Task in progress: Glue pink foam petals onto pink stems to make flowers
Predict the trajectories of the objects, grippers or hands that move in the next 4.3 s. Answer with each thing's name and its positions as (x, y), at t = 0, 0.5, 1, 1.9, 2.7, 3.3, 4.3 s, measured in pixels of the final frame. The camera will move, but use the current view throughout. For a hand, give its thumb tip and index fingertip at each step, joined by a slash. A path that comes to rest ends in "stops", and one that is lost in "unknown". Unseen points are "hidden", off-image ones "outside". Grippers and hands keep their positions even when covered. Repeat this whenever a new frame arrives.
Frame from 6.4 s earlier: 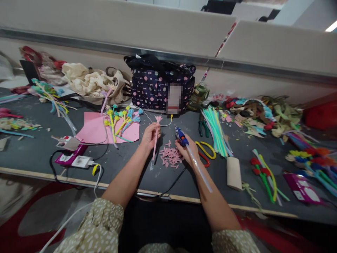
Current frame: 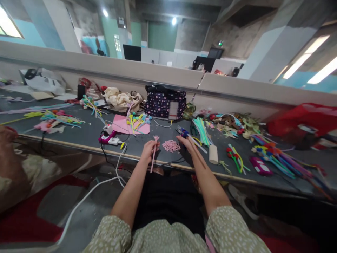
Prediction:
pink stem with foam petals: (154, 155) (161, 160) (162, 171) (167, 175) (166, 174) (168, 176) (165, 178)
blue hot glue gun: (183, 132) (192, 147) (192, 148) (192, 151) (198, 163) (192, 168) (194, 171)
left hand: (158, 142)/(157, 143) (167, 146)/(164, 148) (171, 154)/(168, 154) (177, 158)/(176, 161) (169, 153)/(170, 153) (170, 154)/(171, 154) (170, 155)/(171, 156)
right hand: (178, 137)/(180, 138) (185, 147)/(185, 148) unknown

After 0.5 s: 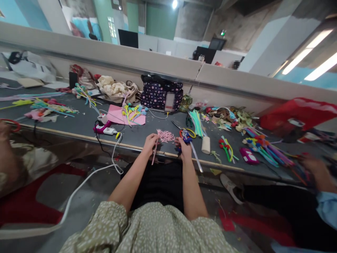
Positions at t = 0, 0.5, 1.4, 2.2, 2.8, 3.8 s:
pink stem with foam petals: (155, 150) (155, 159) (160, 162) (158, 161) (160, 162) (157, 164)
blue hot glue gun: (185, 138) (185, 138) (184, 140) (189, 150) (183, 155) (184, 158)
left hand: (161, 136)/(159, 138) (164, 143)/(161, 143) (169, 147)/(168, 150) (162, 141)/(163, 142) stops

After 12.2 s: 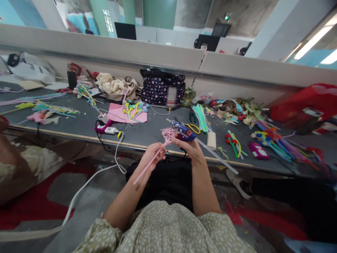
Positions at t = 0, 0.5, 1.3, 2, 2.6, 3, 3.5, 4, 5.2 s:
pink stem with foam petals: (151, 162) (151, 163) (150, 164) (150, 164) (150, 164) (164, 159) (165, 158) (165, 158) (157, 154)
blue hot glue gun: (183, 131) (182, 132) (181, 133) (181, 134) (181, 134) (198, 134) (191, 141) (190, 141) (193, 146)
left hand: (164, 146)/(163, 149) (166, 148)/(162, 152) (166, 149)/(164, 153) (167, 149)/(163, 154) (167, 149)/(164, 154) (168, 148)/(167, 152) (169, 149)/(169, 152) (169, 150)/(168, 152) (162, 141)/(160, 143)
right hand: (173, 139)/(175, 139) (172, 141)/(176, 138) (172, 143)/(175, 137) (173, 145)/(176, 139) (172, 144)/(175, 138) (183, 139)/(186, 139) (175, 145)/(178, 140) (176, 146)/(180, 143) (184, 150)/(185, 148)

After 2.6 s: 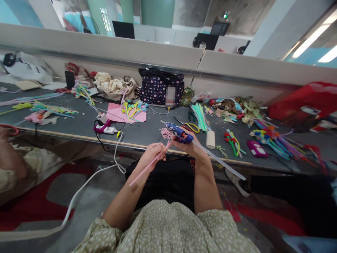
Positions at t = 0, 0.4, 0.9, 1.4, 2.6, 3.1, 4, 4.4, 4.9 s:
pink stem with foam petals: (150, 164) (163, 159) (164, 157) (164, 157) (157, 153) (155, 155) (157, 159) stops
blue hot glue gun: (180, 133) (197, 133) (190, 140) (189, 140) (192, 145) (184, 152) (179, 152) (182, 152) (183, 152)
left hand: (166, 148)/(163, 153) (167, 147)/(166, 151) (169, 148)/(168, 151) (168, 149)/(167, 151) (161, 140)/(159, 142) (159, 139)/(159, 141) (162, 141)/(162, 143) stops
right hand: (171, 143)/(174, 138) (182, 138)/(185, 138) (174, 144)/(177, 140) (175, 145)/(179, 143) (183, 149)/(184, 147) (175, 156)/(174, 158) (171, 157)/(171, 158) (172, 156)/(172, 158) (174, 156)/(174, 159)

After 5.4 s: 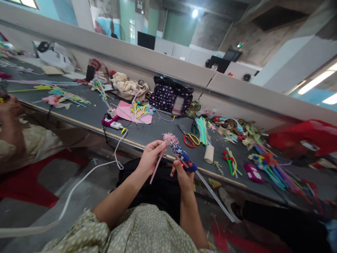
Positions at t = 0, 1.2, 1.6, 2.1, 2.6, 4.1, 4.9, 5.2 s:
pink stem with foam petals: (159, 160) (160, 158) (156, 151) (150, 152) (148, 153) (162, 156) (168, 152) (169, 153)
blue hot glue gun: (184, 159) (185, 160) (180, 152) (182, 140) (171, 140) (187, 145) (192, 147) (191, 148)
left hand: (167, 144)/(166, 147) (167, 144)/(167, 146) (162, 142)/(161, 143) (155, 140)/(154, 141) (151, 141)/(150, 142) (166, 144)/(164, 145) (169, 154)/(167, 155) (169, 155)/(169, 156)
right hand: (174, 160)/(173, 164) (173, 161)/(175, 165) (173, 155)/(177, 158) (177, 144)/(178, 144) (170, 144)/(173, 139) (175, 147)/(178, 147) (180, 150)/(183, 152) (179, 150)/(182, 151)

